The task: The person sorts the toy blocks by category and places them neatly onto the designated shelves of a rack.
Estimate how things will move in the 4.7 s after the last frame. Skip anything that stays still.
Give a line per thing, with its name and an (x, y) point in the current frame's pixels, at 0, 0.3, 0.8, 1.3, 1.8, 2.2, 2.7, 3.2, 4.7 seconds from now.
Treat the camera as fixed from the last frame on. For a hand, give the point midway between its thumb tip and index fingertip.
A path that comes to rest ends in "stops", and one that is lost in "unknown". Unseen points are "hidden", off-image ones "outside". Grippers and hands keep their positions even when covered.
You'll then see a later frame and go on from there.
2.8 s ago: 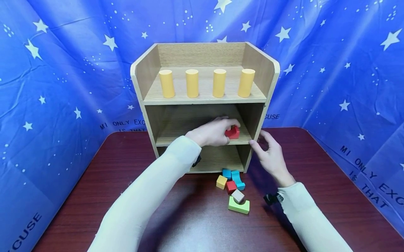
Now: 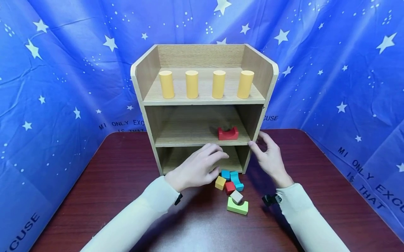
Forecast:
left hand: (226, 163) (227, 172) (230, 182) (233, 198) (234, 204) (235, 204) (231, 205) (231, 205) (229, 216)

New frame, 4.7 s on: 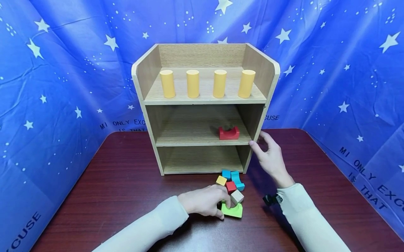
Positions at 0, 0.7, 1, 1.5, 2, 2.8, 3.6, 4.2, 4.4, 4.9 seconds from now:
green arch block: (232, 211) (226, 210) (223, 210) (222, 211) (222, 210) (223, 210) (220, 208) (212, 195) (208, 188) (204, 169)
left hand: (230, 216) (225, 214) (222, 213) (218, 212) (218, 211) (228, 211) (224, 209) (215, 195) (212, 188) (207, 169)

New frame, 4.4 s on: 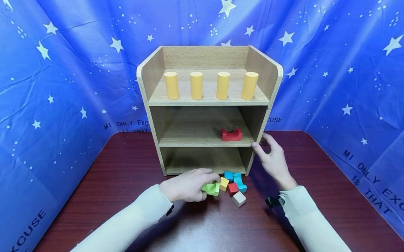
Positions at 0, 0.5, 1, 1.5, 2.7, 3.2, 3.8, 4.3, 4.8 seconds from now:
green arch block: (211, 189) (206, 170) (206, 150) (207, 139) stops
left hand: (215, 189) (210, 170) (209, 150) (212, 138) (211, 135) (209, 134) (214, 143) (225, 156) (234, 172)

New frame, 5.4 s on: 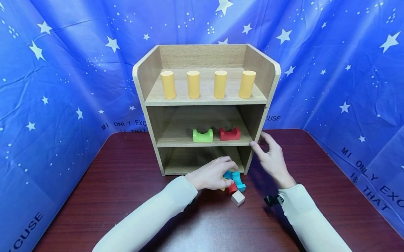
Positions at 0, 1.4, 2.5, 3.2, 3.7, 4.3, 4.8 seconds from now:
left hand: (238, 177) (246, 181) (248, 184) stops

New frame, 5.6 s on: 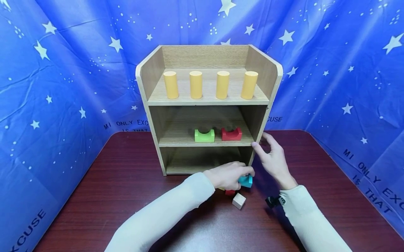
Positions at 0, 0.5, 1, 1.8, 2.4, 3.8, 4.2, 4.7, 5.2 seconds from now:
blue arch block: (245, 181) (239, 182) (230, 184) (214, 183) (204, 179) (184, 163) (182, 156) (181, 147) (182, 140)
left hand: (249, 182) (243, 183) (233, 184) (217, 183) (207, 179) (189, 162) (186, 156) (185, 147) (187, 139)

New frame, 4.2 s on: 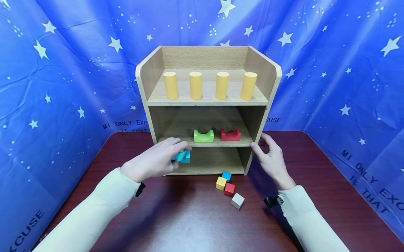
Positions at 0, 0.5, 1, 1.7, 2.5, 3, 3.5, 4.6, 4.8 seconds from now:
blue arch block: (182, 156) (181, 147) (182, 140) stops
left hand: (186, 156) (184, 147) (186, 139) (186, 135) (186, 135) (186, 132) (190, 135) (204, 162) (208, 166)

